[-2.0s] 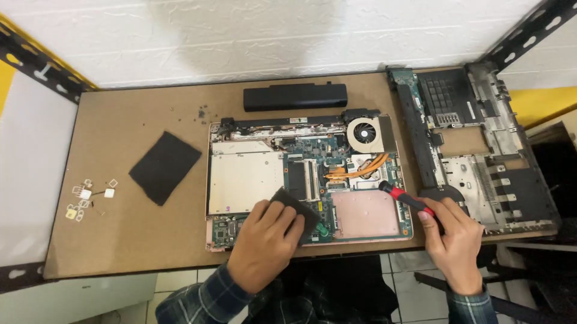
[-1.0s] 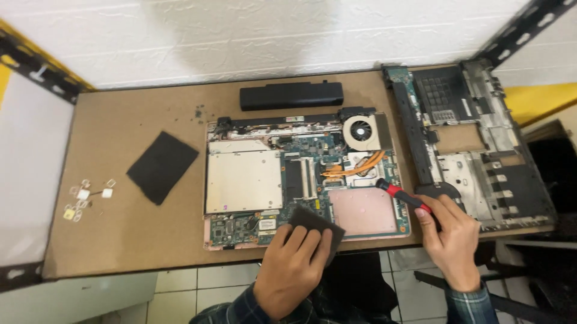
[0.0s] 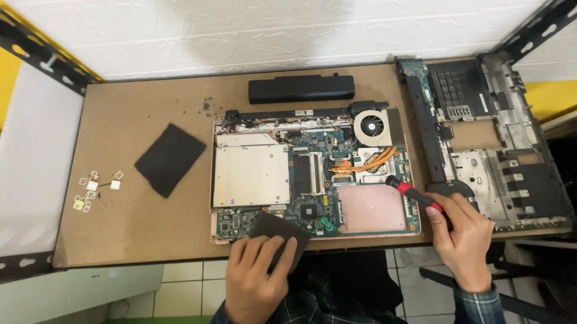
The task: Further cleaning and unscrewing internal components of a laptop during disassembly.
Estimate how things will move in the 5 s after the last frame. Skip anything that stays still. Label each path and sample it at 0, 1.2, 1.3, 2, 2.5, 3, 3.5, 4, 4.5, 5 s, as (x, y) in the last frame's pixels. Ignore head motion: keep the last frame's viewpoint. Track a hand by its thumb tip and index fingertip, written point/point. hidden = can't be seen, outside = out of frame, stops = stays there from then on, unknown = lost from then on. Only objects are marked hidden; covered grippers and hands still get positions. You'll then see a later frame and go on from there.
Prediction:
dark gray foam sponge: (280, 238) (219, 228) (216, 225) (229, 186) (157, 170) (196, 180) (198, 179) (184, 190) (221, 176) (254, 144)
left hand: (285, 248)/(295, 244) (200, 246)/(214, 224) (195, 241)/(213, 217) (213, 202)/(231, 181) (143, 194)/(147, 155) (211, 176)/(201, 172) (211, 174)/(206, 175) (196, 206)/(184, 189) (218, 186)/(214, 184) (260, 150)/(255, 145)

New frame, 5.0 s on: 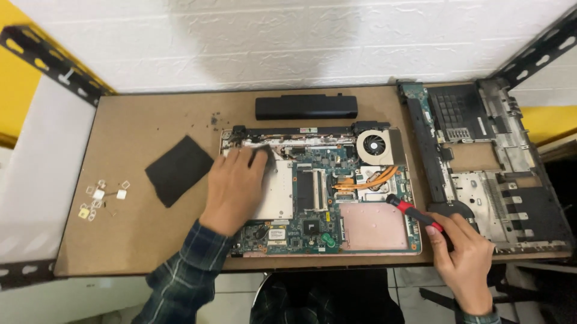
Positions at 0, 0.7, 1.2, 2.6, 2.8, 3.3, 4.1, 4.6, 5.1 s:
dark gray foam sponge: (261, 158) (256, 115) (259, 118) (261, 120) (261, 120) (261, 120) (260, 119) stops
red and black screwdriver: (415, 213) (414, 212) (413, 213) (412, 213) (413, 213) (412, 213) (413, 212) (412, 212) (438, 213)
left hand: (266, 165)/(262, 160) (243, 111)/(252, 94) (250, 122)/(265, 118) (251, 123)/(266, 121) (252, 124)/(266, 121) (251, 124)/(266, 122) (251, 122)/(265, 119) (249, 123)/(263, 117) (256, 124)/(266, 117)
right hand: (434, 225)/(430, 216) (433, 224)/(427, 214) (430, 224)/(426, 213) (430, 224)/(426, 214) (430, 224)/(426, 213) (429, 225)/(425, 213) (431, 223)/(426, 213) (429, 221)/(425, 213) (448, 223)/(443, 208)

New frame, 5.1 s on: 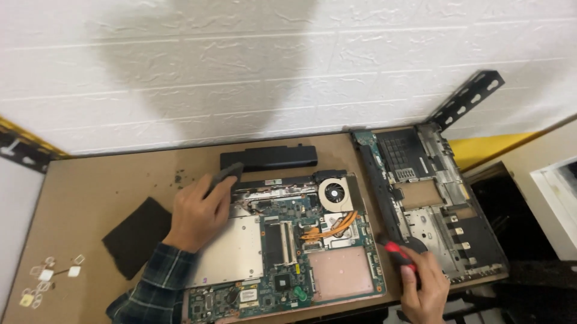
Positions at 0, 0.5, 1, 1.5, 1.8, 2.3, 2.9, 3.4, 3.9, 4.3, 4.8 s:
dark gray foam sponge: (225, 178) (223, 173) (339, 196) (338, 198) (331, 187) (345, 216) (323, 163) (342, 203) (336, 179) (338, 166) (358, 182)
red and black screwdriver: (398, 255) (416, 269) (401, 262) (398, 262) stops
left hand: (223, 187)/(232, 180) (222, 185)/(202, 160) (332, 201)/(341, 190) (328, 202)/(341, 195) (330, 190)/(336, 178) (325, 216)/(351, 212) (303, 176)/(323, 155) (337, 200)/(340, 197) (318, 182)/(337, 175) (316, 172)/(339, 157) (351, 171)/(360, 175)
right hand: (408, 265)/(402, 249) (412, 268)/(410, 257) (409, 264)/(402, 254) stops

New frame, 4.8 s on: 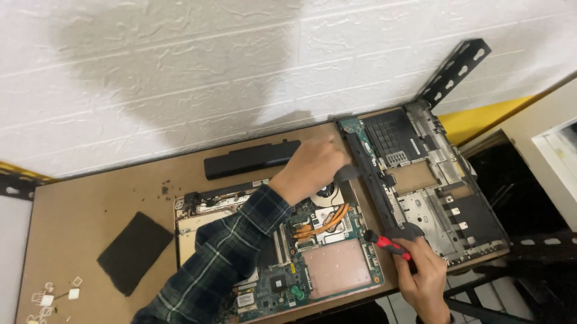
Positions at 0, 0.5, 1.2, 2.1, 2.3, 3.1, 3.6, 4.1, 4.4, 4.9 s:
dark gray foam sponge: (343, 172) (359, 184) (363, 196) (257, 198) (222, 182) (184, 205) (186, 219) (168, 219) (175, 222) (181, 222)
red and black screwdriver: (391, 247) (417, 265) (411, 265) (408, 264) (410, 263) (413, 262) (418, 259) stops
left hand: (335, 161)/(345, 164) (351, 184)/(347, 186) (362, 206)/(352, 200) (248, 199)/(256, 193) (196, 192)/(226, 173) (181, 205)/(186, 193) (166, 236)/(183, 209) (150, 234)/(168, 210) (158, 230)/(175, 210) (161, 233)/(178, 213)
right hand: (400, 250)/(396, 243) (418, 259)/(409, 250) (416, 264)/(407, 250) (412, 263)/(404, 248) (413, 259)/(405, 248) (410, 253)/(405, 244) (411, 257)/(408, 244) (412, 259)/(410, 248) stops

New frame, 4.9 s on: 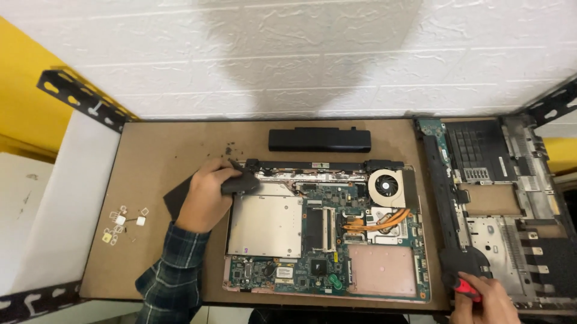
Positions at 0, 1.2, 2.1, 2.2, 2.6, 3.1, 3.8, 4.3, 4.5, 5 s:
dark gray foam sponge: (239, 184) (300, 184) (264, 166) (270, 187) (275, 227) (316, 292) (347, 278) (407, 286) (389, 297) (225, 218)
left hand: (220, 189)/(239, 175) (293, 190)/(294, 188) (257, 173)/(267, 160) (248, 194)/(259, 180) (258, 239)/(271, 223) (287, 288)/(314, 284) (334, 289)/(344, 274) (410, 294)/(400, 301) (353, 298)/(389, 279) (219, 217)/(225, 204)

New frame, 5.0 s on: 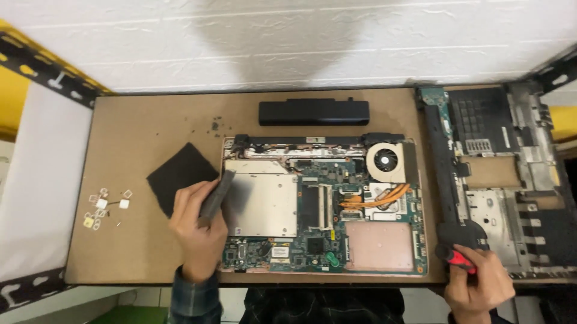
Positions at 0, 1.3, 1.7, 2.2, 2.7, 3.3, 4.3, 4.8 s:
dark gray foam sponge: (216, 197) (223, 200) (222, 198) (212, 203) stops
red and black screwdriver: (461, 261) (456, 256) (456, 258) (461, 260) (471, 262) (478, 262) (471, 260) (460, 258)
left hand: (211, 196)/(216, 182) (213, 198)/(219, 187) (213, 195)/(219, 185) (204, 198)/(208, 188) (196, 207)/(203, 193) (197, 209)/(204, 194) (201, 205)/(208, 191) (202, 200)/(208, 192)
right hand: (462, 255)/(458, 246) (457, 257)/(455, 242) (464, 255)/(458, 243) (465, 258)/(458, 243) (466, 265)/(461, 252) (467, 265)/(468, 248) (466, 266)/(460, 250) (461, 253)/(458, 244)

